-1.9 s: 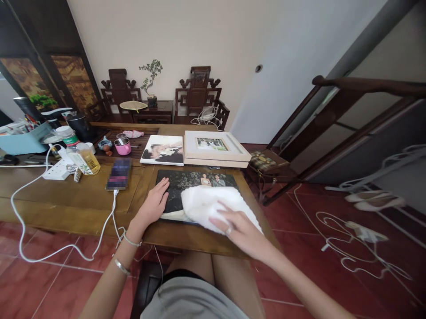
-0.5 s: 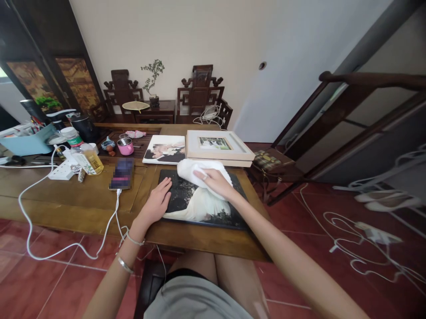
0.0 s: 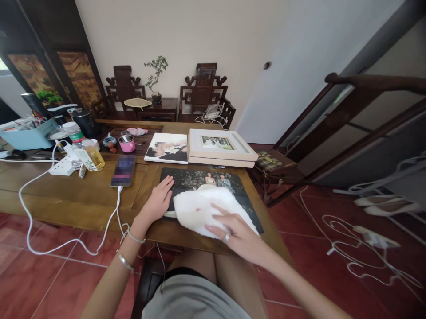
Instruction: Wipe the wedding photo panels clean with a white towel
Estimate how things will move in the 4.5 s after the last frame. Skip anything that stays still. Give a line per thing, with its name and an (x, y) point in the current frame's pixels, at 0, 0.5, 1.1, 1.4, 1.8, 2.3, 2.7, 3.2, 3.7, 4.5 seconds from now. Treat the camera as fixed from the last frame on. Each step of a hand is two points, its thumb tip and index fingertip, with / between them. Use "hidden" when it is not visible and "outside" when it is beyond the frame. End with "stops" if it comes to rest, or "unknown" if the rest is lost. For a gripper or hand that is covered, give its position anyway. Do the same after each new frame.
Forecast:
white towel: (210, 210) (210, 175) (225, 199) (223, 182) (204, 211) (205, 172) (199, 173) (239, 185) (233, 202) (232, 219)
left hand: (172, 191)/(177, 182) (171, 190)/(177, 181) (171, 191)/(177, 182) (171, 188)/(175, 176) (171, 187)/(172, 173) (175, 192)/(178, 182) stops
right hand: (205, 226)/(206, 234) (198, 176)/(203, 187) (222, 208)/(231, 221) (206, 181)/(207, 191) (197, 229)/(198, 238) (197, 165)/(195, 176) (193, 167)/(192, 175) (238, 183)/(238, 194) (233, 203)/(240, 218) (231, 226)/(241, 243)

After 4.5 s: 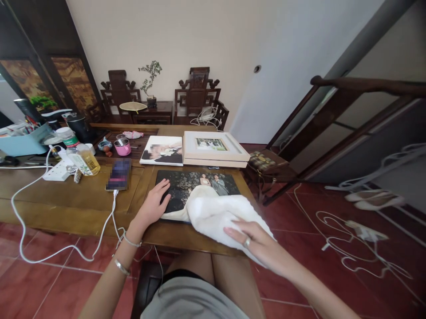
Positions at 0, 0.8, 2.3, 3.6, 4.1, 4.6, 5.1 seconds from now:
white towel: (225, 219) (212, 201) (198, 180) (191, 200) (211, 188) (221, 186) (230, 183)
left hand: (170, 195)/(174, 184) (170, 195)/(173, 184) (170, 194)/(173, 184) (161, 185)/(165, 175) (169, 192)/(173, 183) (170, 194)/(173, 185) (170, 195)/(173, 184)
right hand: (224, 226)/(235, 242) (206, 207)/(217, 222) (189, 176)/(197, 187) (173, 209)/(173, 214) (203, 183)/(209, 195) unknown

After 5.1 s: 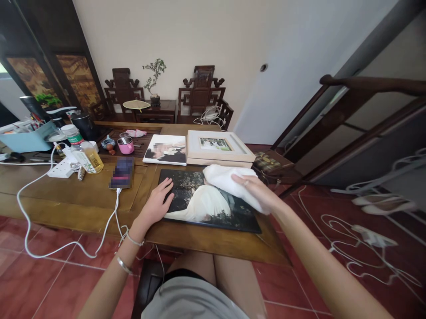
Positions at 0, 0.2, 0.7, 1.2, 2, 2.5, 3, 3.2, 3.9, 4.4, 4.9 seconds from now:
white towel: (235, 183) (238, 212) (218, 180) (220, 214) (184, 196) (221, 206) (272, 218) (298, 192) (241, 196) (237, 196) (234, 192)
large wedding photo panel with white back and stand: (204, 198) (204, 198) (204, 198) (204, 198) (218, 202) (225, 193) (232, 184) (214, 190) (200, 202) stops
left hand: (174, 194)/(177, 183) (174, 194)/(176, 183) (173, 193)/(176, 183) (169, 192)/(171, 178) (142, 172)/(147, 164) (145, 179)/(150, 164) (171, 196)/(173, 192) (157, 188)/(161, 188) (156, 187)/(160, 187) (163, 192)/(157, 187) (161, 196)/(157, 188)
right hand: (232, 176)/(231, 185) (234, 213)/(246, 229) (210, 173)/(211, 186) (217, 224)/(225, 240) (162, 223)/(161, 215) unknown

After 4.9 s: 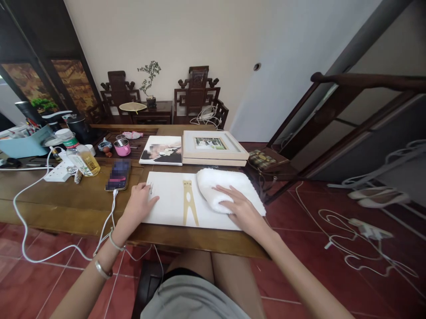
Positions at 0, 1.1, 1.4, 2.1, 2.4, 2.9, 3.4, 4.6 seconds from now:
white towel: (228, 191) (225, 192) (220, 181) (219, 178) (231, 205) (219, 180) (235, 206) (224, 182)
left hand: (157, 197)/(154, 189) (163, 191)/(167, 180) stops
right hand: (235, 210)/(217, 208) (223, 205)/(212, 203) (214, 192)/(208, 193) (213, 186)/(210, 191) (229, 222)/(221, 226) (213, 186)/(213, 192) (232, 219)/(223, 218) (229, 198)/(212, 195)

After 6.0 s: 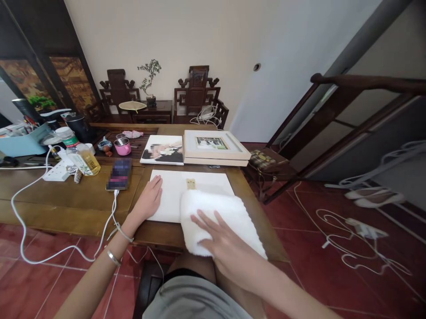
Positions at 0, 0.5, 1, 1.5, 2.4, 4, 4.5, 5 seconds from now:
white towel: (221, 224) (200, 180) (202, 204) (192, 199) (195, 216) (172, 171) (230, 183) (223, 185)
right hand: (221, 249)/(199, 247) (199, 197)/(184, 192) (199, 225)/(181, 221) (186, 220)/(172, 217) (191, 238)/(175, 236) (169, 172)/(161, 172) (233, 197)/(219, 194) (232, 200)/(215, 194)

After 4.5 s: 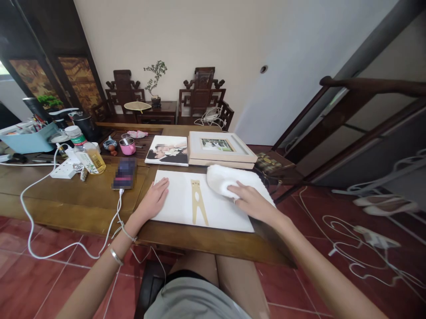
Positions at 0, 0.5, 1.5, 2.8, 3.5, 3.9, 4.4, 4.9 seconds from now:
white towel: (236, 185) (229, 187) (227, 180) (227, 213) (214, 213) (202, 183) (199, 218) (194, 186)
right hand: (239, 200)/(224, 196) (238, 203)/(220, 196) (230, 189)/(215, 184) (231, 242)/(210, 240) (211, 242)/(191, 236) (195, 201)/(182, 194) (193, 247)/(178, 241) (182, 206)/(173, 198)

